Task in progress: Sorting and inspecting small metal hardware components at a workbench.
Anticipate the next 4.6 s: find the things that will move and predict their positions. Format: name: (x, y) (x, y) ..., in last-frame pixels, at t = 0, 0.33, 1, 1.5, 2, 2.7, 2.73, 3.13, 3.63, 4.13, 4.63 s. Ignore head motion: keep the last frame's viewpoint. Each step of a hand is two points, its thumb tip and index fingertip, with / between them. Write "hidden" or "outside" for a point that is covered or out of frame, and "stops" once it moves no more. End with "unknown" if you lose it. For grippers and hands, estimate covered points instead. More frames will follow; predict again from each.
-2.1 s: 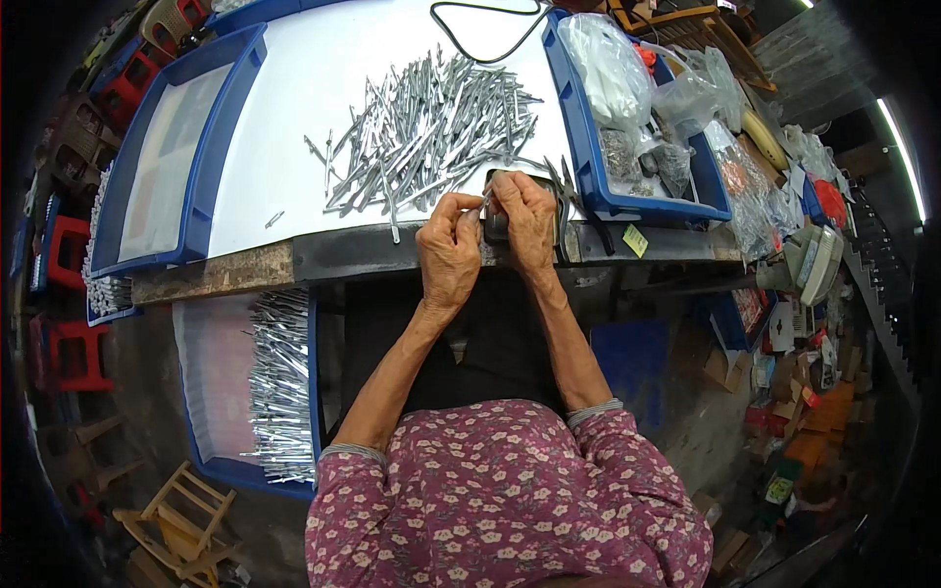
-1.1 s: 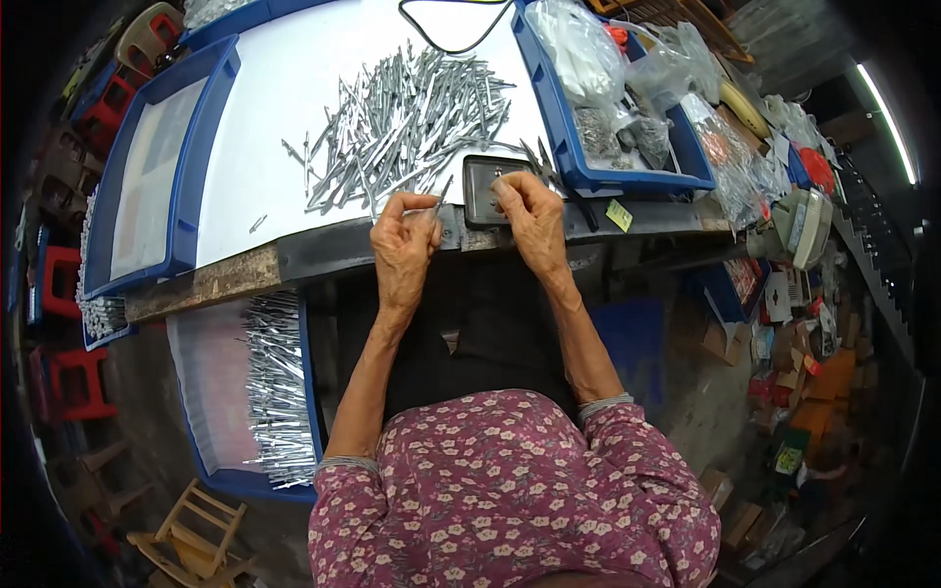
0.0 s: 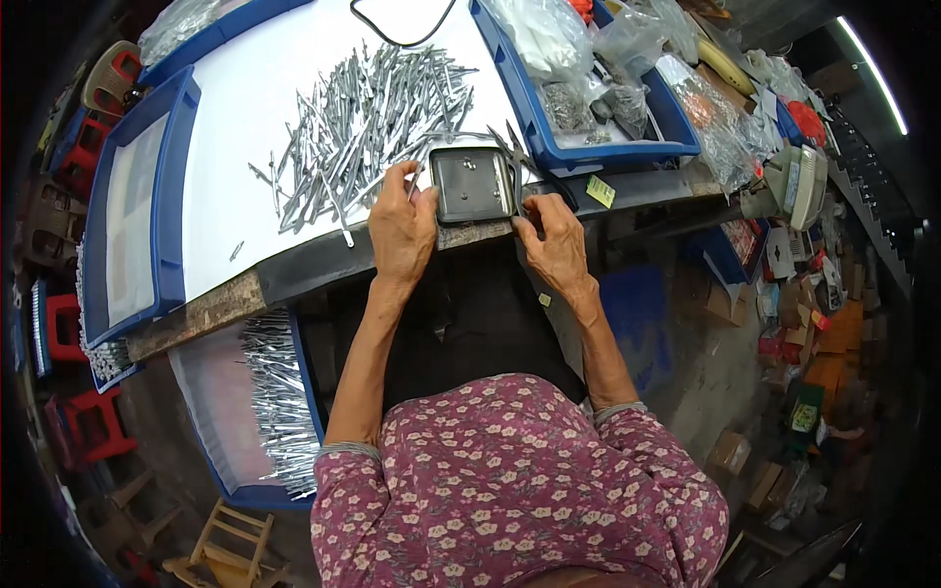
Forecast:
small rectangular metal tin: (472, 184) (472, 184) (472, 184) (472, 184) (454, 188) (481, 207) (485, 209) (527, 224) (507, 211) (448, 192) (461, 187)
slim silver metal rod: (413, 182) (431, 157) (442, 162) (428, 154) (417, 158) (450, 173) (453, 174) (494, 193) (467, 171) (404, 160) (392, 172)
left hand: (433, 190)/(416, 173) (437, 184)/(427, 148) (425, 185)/(426, 141) (415, 179)/(411, 141) (402, 182)/(395, 142) (427, 192)/(427, 149) (432, 194)/(431, 150) (481, 208)/(479, 163) (464, 192)/(456, 165) (397, 181)/(394, 167) (385, 194)/(383, 183)
right hand: (526, 216)/(533, 207) (522, 225)/(530, 211) (517, 219)/(527, 209) (516, 214)/(527, 208) (494, 202)/(499, 193) (524, 194)/(518, 205) (524, 198)/(519, 202) (563, 213)/(565, 201) (549, 200)/(549, 186) (508, 190)/(509, 181) (683, 125)/(663, 117)

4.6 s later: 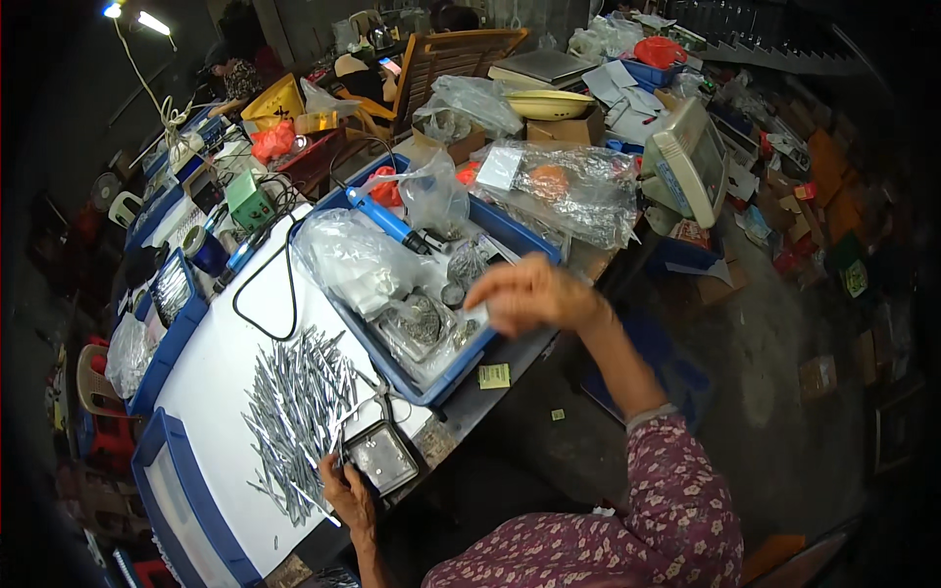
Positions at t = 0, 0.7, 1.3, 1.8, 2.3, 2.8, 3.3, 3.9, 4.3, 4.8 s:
small clear bag of metal parts: hidden hidden hidden hidden (453, 126) (455, 126) (505, 189) (458, 316) (456, 321) (452, 322)
left hand: (345, 467)/(339, 460) (350, 478)/(341, 469) (353, 483)/(348, 477) (355, 482)/(345, 477) (349, 485)/(340, 477) (350, 475)/(342, 467) (346, 463)/(339, 457) stops
right hand: (491, 307)/(473, 310) (455, 139)/(448, 133) (437, 146)/(438, 142) (464, 122)/(464, 131) (467, 116)/(465, 115) (469, 121)/(469, 113) (524, 187)/(523, 165) (475, 314)/(470, 280) (472, 320)/(467, 286) (468, 326)/(465, 291)

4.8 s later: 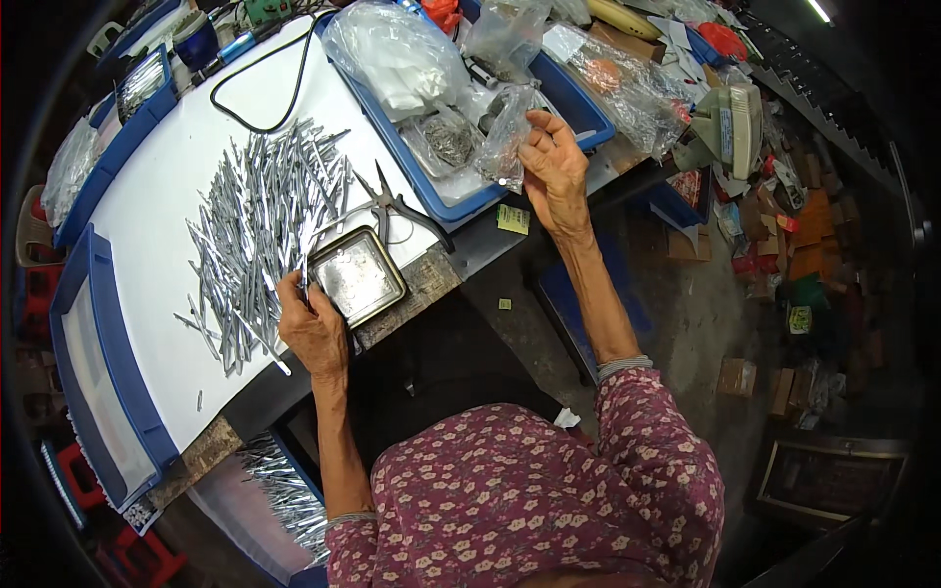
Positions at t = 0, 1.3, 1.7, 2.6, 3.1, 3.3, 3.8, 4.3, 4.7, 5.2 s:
slim silver metal rod: (304, 269) (345, 266) (359, 266) (394, 265) (390, 266) (390, 265) (408, 267) (422, 274) (430, 279) (446, 280)
small clear bag of metal parts: (506, 143) (425, 214) (398, 245) (426, 255) (428, 252) (427, 253) (438, 252) (456, 255) (464, 259) (475, 263)
left hand: (308, 289)/(301, 278) (358, 287)/(351, 263) (378, 284)/(388, 271) (407, 283)/(415, 301) (408, 283)/(420, 297) (410, 282)/(421, 296) (422, 288)/(431, 298) (440, 299)/(443, 298) (451, 301)/(451, 302) (463, 303)/(465, 308)
right hand: (527, 150)/(530, 117) (449, 215)/(447, 168) (421, 241)/(420, 196) (438, 285)/(444, 226) (447, 281)/(452, 227) (445, 282)/(449, 229) (449, 284)/(458, 234) (462, 282)/(475, 238) (470, 288)/(487, 247) (488, 285)/(498, 249)

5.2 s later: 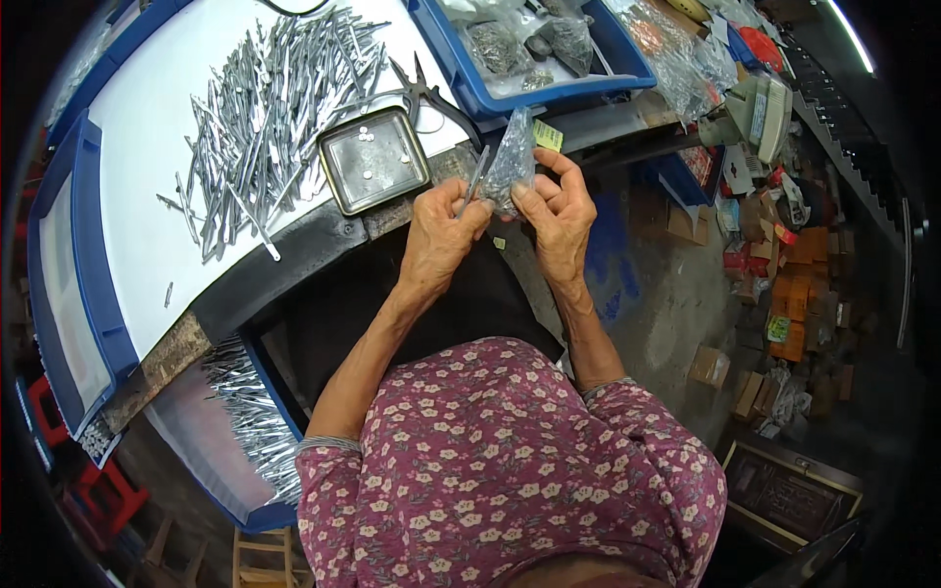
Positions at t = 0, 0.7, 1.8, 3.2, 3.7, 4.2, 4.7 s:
small clear bag of metal parts: (509, 163) (512, 163) (514, 170) (513, 175) (518, 171) (537, 178) (535, 180)
left hand: (490, 203)/(489, 209) (491, 207)/(492, 213) (501, 218)/(499, 223) (500, 215)/(501, 224) (498, 209)/(498, 218) (503, 215)/(499, 220) (492, 195)/(492, 210)
right hand: (522, 186)/(533, 156) (511, 195)/(526, 163) (518, 193)/(536, 169) (528, 193)/(535, 174) (530, 196)/(541, 173) (548, 189)/(542, 164) (550, 183)/(549, 177)

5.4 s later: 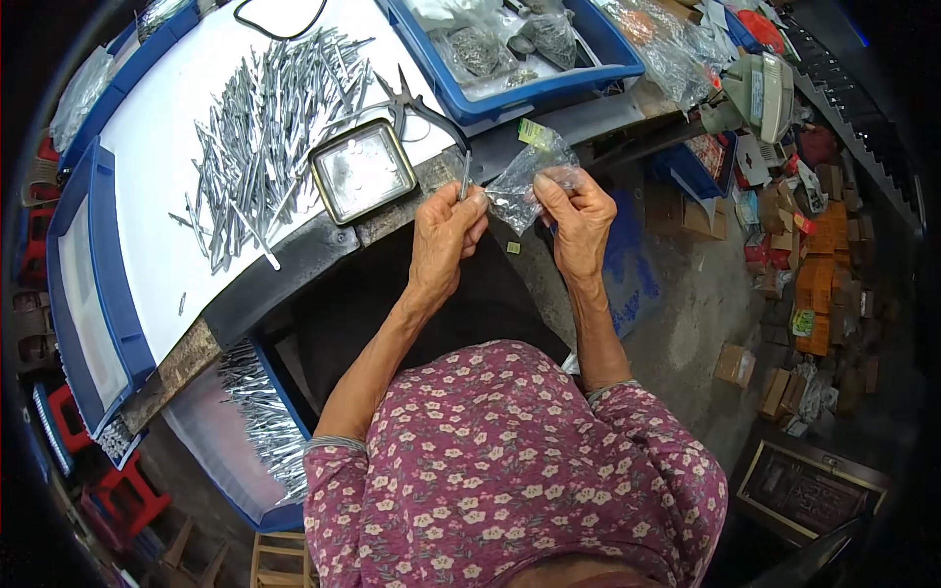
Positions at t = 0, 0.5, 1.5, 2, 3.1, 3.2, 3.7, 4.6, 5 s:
slim silver metal rod: (465, 175) (468, 177) (460, 185) (301, 185) (307, 203) (308, 204) (307, 214) stops
small clear bag of metal parts: (528, 181) (530, 186) (515, 192) (549, 147) outside outside outside outside outside
left hand: (482, 195)/(485, 202) (481, 195)/(481, 215) (481, 206)/(481, 206) (312, 190)/(316, 193) (306, 215)/(299, 212) (307, 216)/(299, 211) (317, 220)/(302, 219) stops
right hand: (543, 180)/(541, 181) (547, 181)/(544, 181) (536, 199)/(535, 192) (568, 150)/(568, 145) outside outside outside outside outside

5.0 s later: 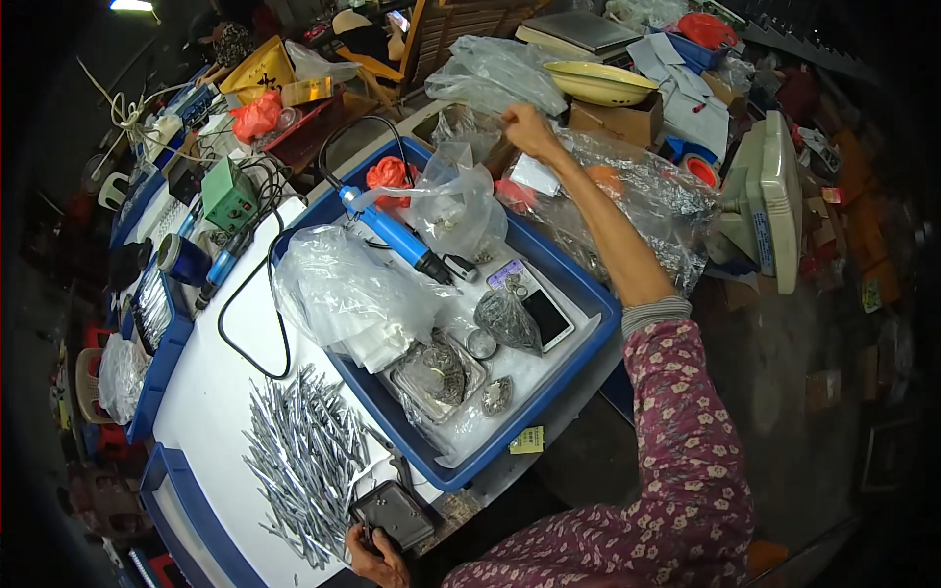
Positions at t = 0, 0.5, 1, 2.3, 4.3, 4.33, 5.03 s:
slim silver metal rod: (366, 529) (364, 525) (367, 524) (373, 556) (391, 545) stops
small cloudy plastic bag of hardware: hidden hidden (527, 116) (389, 547) (426, 536) (427, 536) (433, 540)
left hand: (377, 531)/(361, 527) (372, 532)/(357, 527) (374, 532)/(360, 525) (383, 565)/(392, 559) (412, 553)/(420, 551) (413, 553)/(421, 551) (420, 556)/(428, 556)
right hand: (504, 132)/(495, 123) (493, 137)/(488, 130) (536, 104)/(529, 102) (399, 533)/(389, 526) (436, 546)/(422, 510) stops

